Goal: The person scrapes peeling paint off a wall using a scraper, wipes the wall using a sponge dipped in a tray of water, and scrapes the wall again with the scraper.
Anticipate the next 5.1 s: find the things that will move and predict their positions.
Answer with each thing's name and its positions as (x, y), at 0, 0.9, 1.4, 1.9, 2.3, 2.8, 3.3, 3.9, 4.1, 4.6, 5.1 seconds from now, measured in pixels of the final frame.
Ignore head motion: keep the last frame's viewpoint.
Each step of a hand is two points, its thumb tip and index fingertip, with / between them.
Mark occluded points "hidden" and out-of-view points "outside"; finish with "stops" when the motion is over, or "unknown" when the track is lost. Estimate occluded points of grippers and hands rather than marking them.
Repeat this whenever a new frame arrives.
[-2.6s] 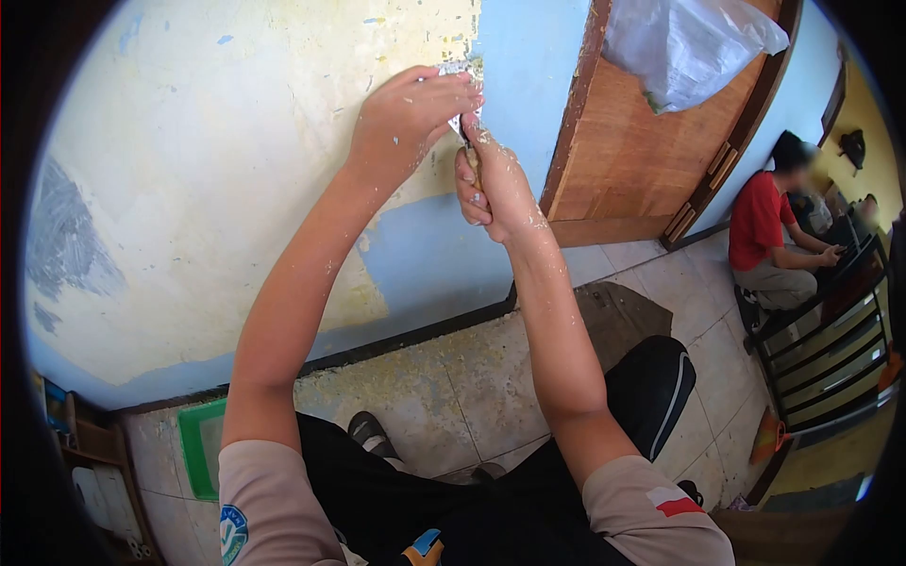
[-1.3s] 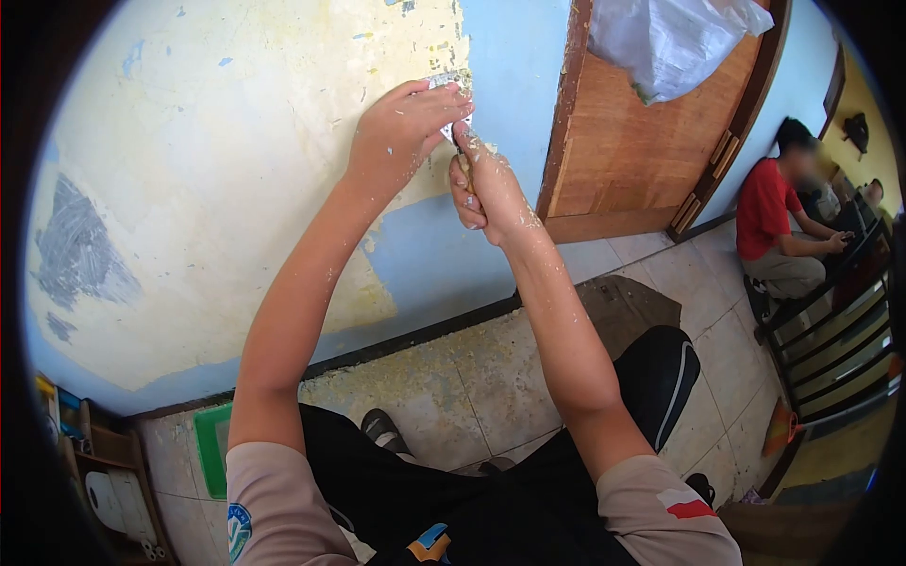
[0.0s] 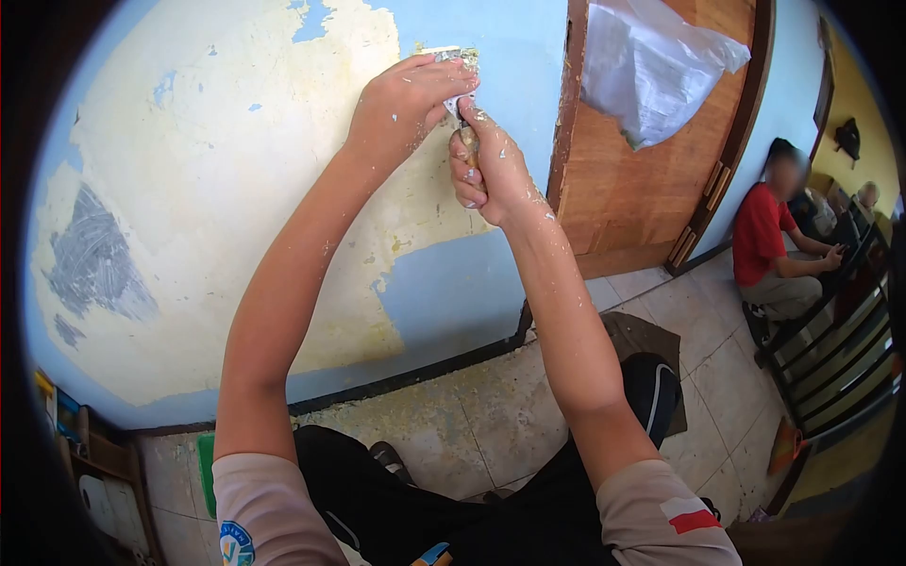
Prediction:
metal paint scraper with wooden handle: (459, 110) (426, 135) (426, 111) (438, 131) (458, 245) (479, 244) (475, 243) (478, 216) (476, 220) (471, 245) (470, 233)
left hand: (444, 104)/(475, 81) (409, 119)/(436, 98) (406, 98)/(438, 79) (416, 116)/(449, 95) (453, 271)/(483, 247) (453, 251)/(473, 233) (466, 245)/(486, 232) (474, 213)/(490, 202) (472, 218)/(489, 205) (468, 240)/(482, 230) (467, 229)/(483, 218)
right hand: (465, 101)/(467, 156) (429, 129)/(429, 180) (433, 101)/(427, 151) (447, 122)/(440, 174) (469, 239)/(470, 279) (486, 244)/(484, 287) (480, 242)/(481, 283) (484, 212)/(486, 258) (483, 216)/(484, 263) (477, 238)/(480, 282) (476, 226)/(480, 273)

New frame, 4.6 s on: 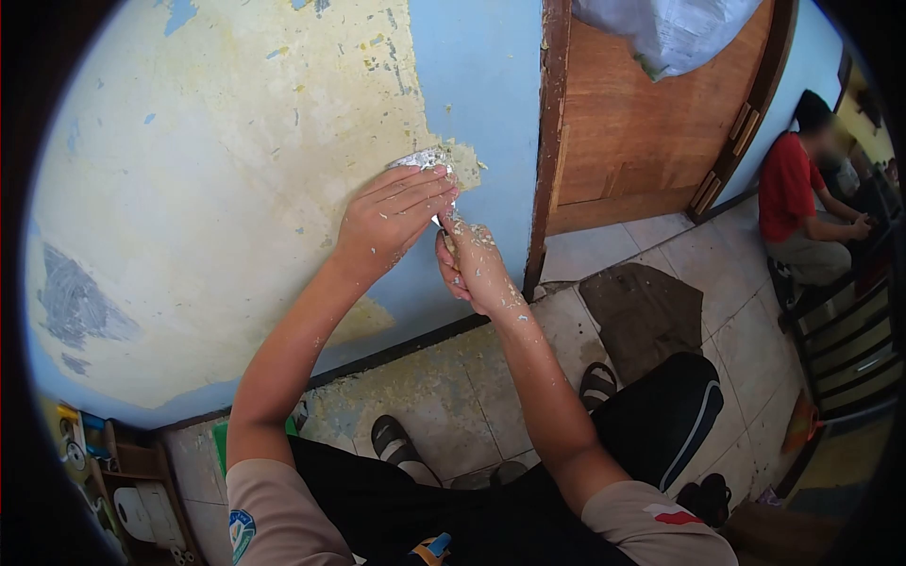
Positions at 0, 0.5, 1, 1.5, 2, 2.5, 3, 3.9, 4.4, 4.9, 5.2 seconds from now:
metal paint scraper with wooden handle: (439, 215) (435, 201) (432, 188) (428, 210) (429, 189) (429, 207) (427, 206) (423, 197) (426, 202) (427, 208) (430, 201)
left hand: (434, 209)/(450, 195) (431, 196)/(449, 180) (427, 184)/(446, 165) (425, 204)/(443, 186) (426, 184)/(443, 165) (427, 199)/(442, 183) (422, 199)/(440, 182) (418, 190)/(440, 170) (424, 191)/(442, 175) (418, 201)/(445, 183) (419, 193)/(446, 172)
right hand: (446, 204)/(456, 260) (442, 191)/(453, 250) (443, 176)/(453, 239) (435, 199)/(447, 256) (438, 178)/(448, 241) (436, 196)/(447, 256) (434, 192)/(446, 253) (430, 185)/(442, 245) (435, 192)/(445, 252) stops

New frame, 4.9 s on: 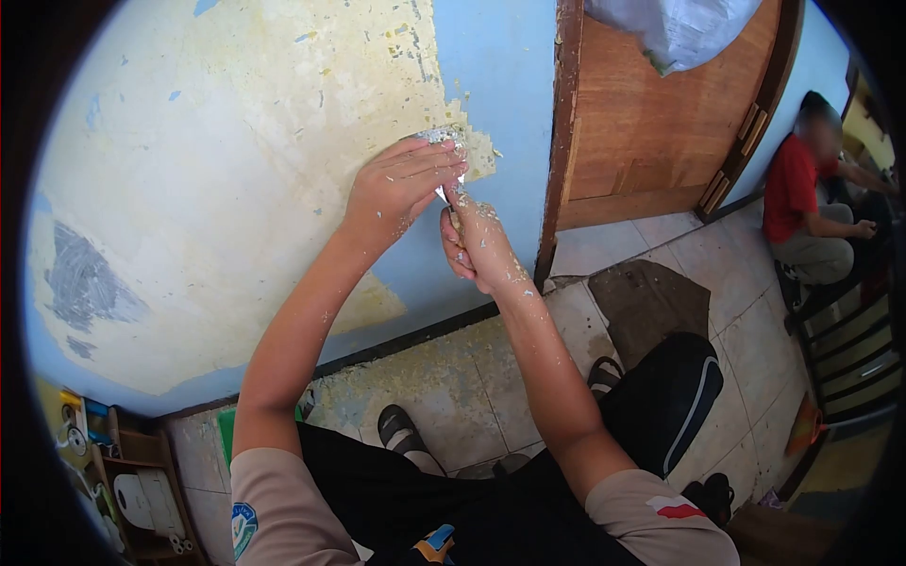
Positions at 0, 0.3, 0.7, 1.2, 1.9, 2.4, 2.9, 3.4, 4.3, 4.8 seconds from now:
metal paint scraper with wooden handle: (444, 191) (448, 184) (438, 200) (417, 350) (434, 378) (427, 371) (416, 377) (417, 377) (377, 373) (362, 380)
dark sponge with orange patch: hidden hidden hidden hidden hidden (286, 459) (252, 465) (261, 473) (311, 385) (345, 364)
left hand: (436, 185)/(463, 167) (438, 176)/(464, 156) (431, 200)/(454, 181) (257, 443)/(256, 442) (292, 454)/(286, 456) (288, 456)/(283, 457) (236, 462)/(241, 458) (245, 469)/(251, 467) (317, 379)/(308, 376) (354, 359)/(342, 359)
right hand: (454, 177)/(459, 234) (456, 173)/(462, 231) (445, 193)/(449, 245) (417, 358)/(436, 363) (430, 382)/(458, 387) (425, 375)/(455, 387) (415, 380)/(443, 390) (416, 382)/(441, 390) (382, 378)/(397, 389) (370, 389)/(385, 392)

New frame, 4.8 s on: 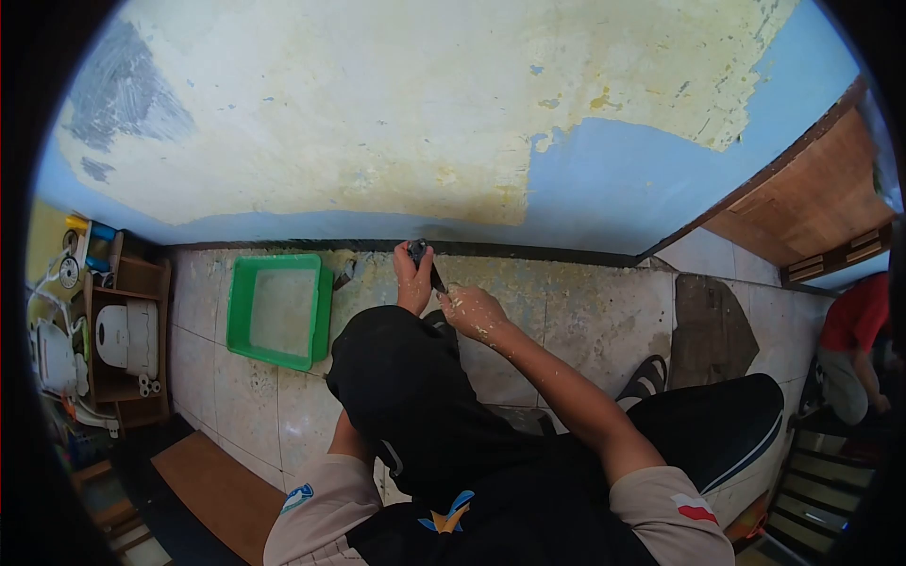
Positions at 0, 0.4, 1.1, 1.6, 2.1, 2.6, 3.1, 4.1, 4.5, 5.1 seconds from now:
metal paint scraper with wooden handle: (436, 280) (441, 274) (488, 278) (496, 264) (682, 137) (733, 145) (728, 137) (737, 132) stops
dark sponge with orange patch: (418, 252) (412, 258) (306, 290) (295, 324) hidden hidden hidden hidden hidden hidden
left hand: (431, 251)/(415, 245) (391, 240)/(418, 238) (277, 280)/(291, 275) (285, 304)/(279, 307) (547, 171)/(599, 133) (711, 135)/(756, 137) (717, 115)/(756, 116) (725, 109)/(766, 109) (733, 101)/(771, 104) (730, 101)/(771, 104)
right hand: (443, 295)/(454, 302) (447, 281)/(460, 302) (485, 284)/(499, 304) (499, 274)/(501, 288) (686, 152)/(651, 195) (738, 147)/(707, 197) (732, 136)/(705, 188) (748, 126)/(717, 175) (755, 123)/(724, 172) (757, 123)/(726, 174)

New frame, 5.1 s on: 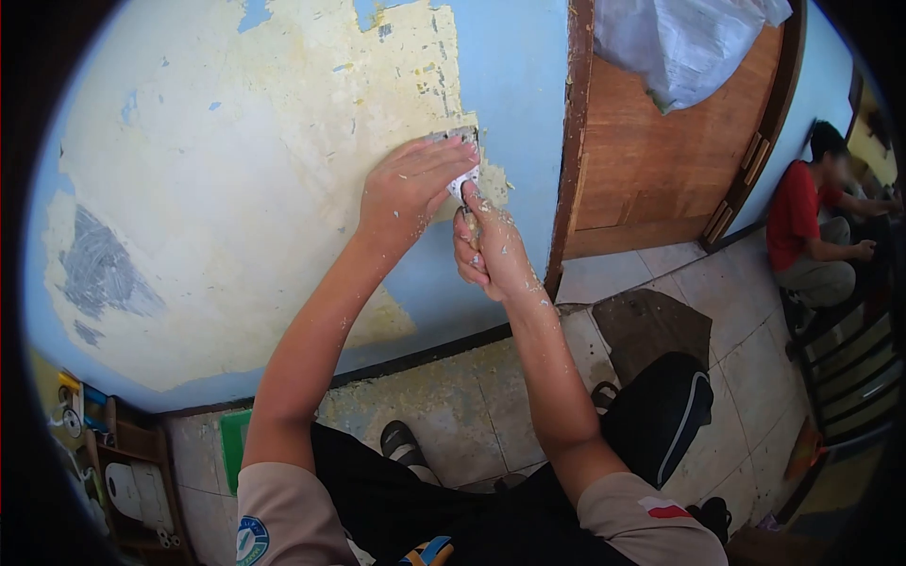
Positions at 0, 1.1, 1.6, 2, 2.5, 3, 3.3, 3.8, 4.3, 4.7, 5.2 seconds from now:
metal paint scraper with wooden handle: (463, 191) (468, 185) (464, 184) (467, 179) (470, 183) (464, 177) (465, 181) (463, 181) (463, 174) (461, 163) (458, 182)
left hand: (448, 178)/(472, 156) (446, 179)/(472, 152) (450, 181)/(469, 154) (447, 177)/(473, 146) (450, 179)/(476, 147) (444, 173)/(472, 145) (447, 173)/(471, 147) (449, 172)/(469, 145) (451, 168)/(469, 141) (441, 154)/(467, 129) (439, 168)/(465, 143)
right hand: (473, 177)/(468, 229) (473, 196)/(466, 228) (475, 190)/(454, 214) (477, 187)/(453, 205) (481, 186)/(454, 200) (476, 188)/(450, 200) (479, 189)/(450, 199) (476, 185)/(448, 196) (477, 181)/(448, 190) (475, 175)/(446, 184) (476, 185)/(442, 193)

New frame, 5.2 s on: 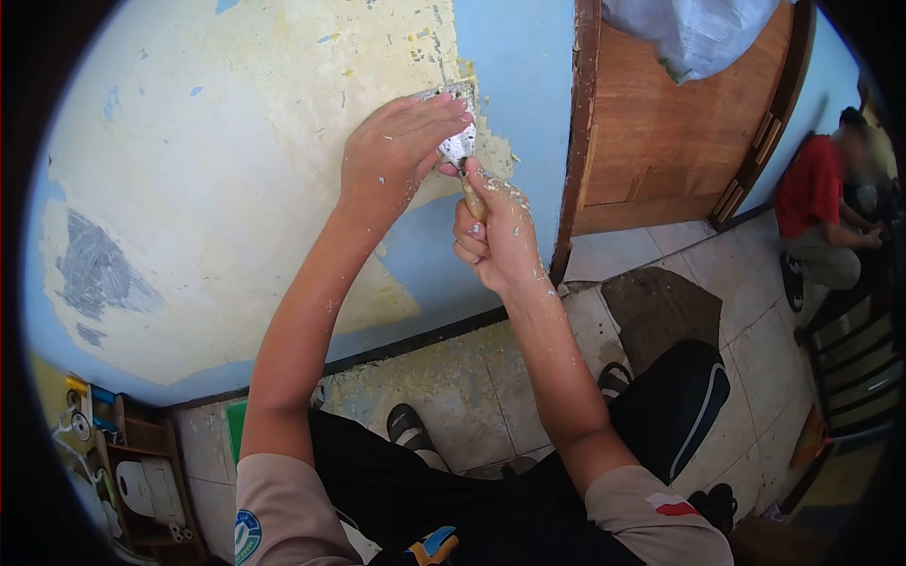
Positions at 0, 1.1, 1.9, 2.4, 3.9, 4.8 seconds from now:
metal paint scraper with wooden handle: (459, 154) (460, 136) (463, 132) (460, 106) (450, 94) (473, 125)
left hand: (438, 139)/(465, 112) (441, 125)/(461, 94) (442, 121)/(467, 89) (440, 96)/(463, 65) (425, 80)/(441, 50) (447, 122)/(471, 99)
right hand: (478, 156)/(441, 167) (478, 141)/(444, 155) (480, 134)/(444, 148) (478, 110)/(440, 127) (465, 91)/(455, 154) (474, 139)/(484, 181)

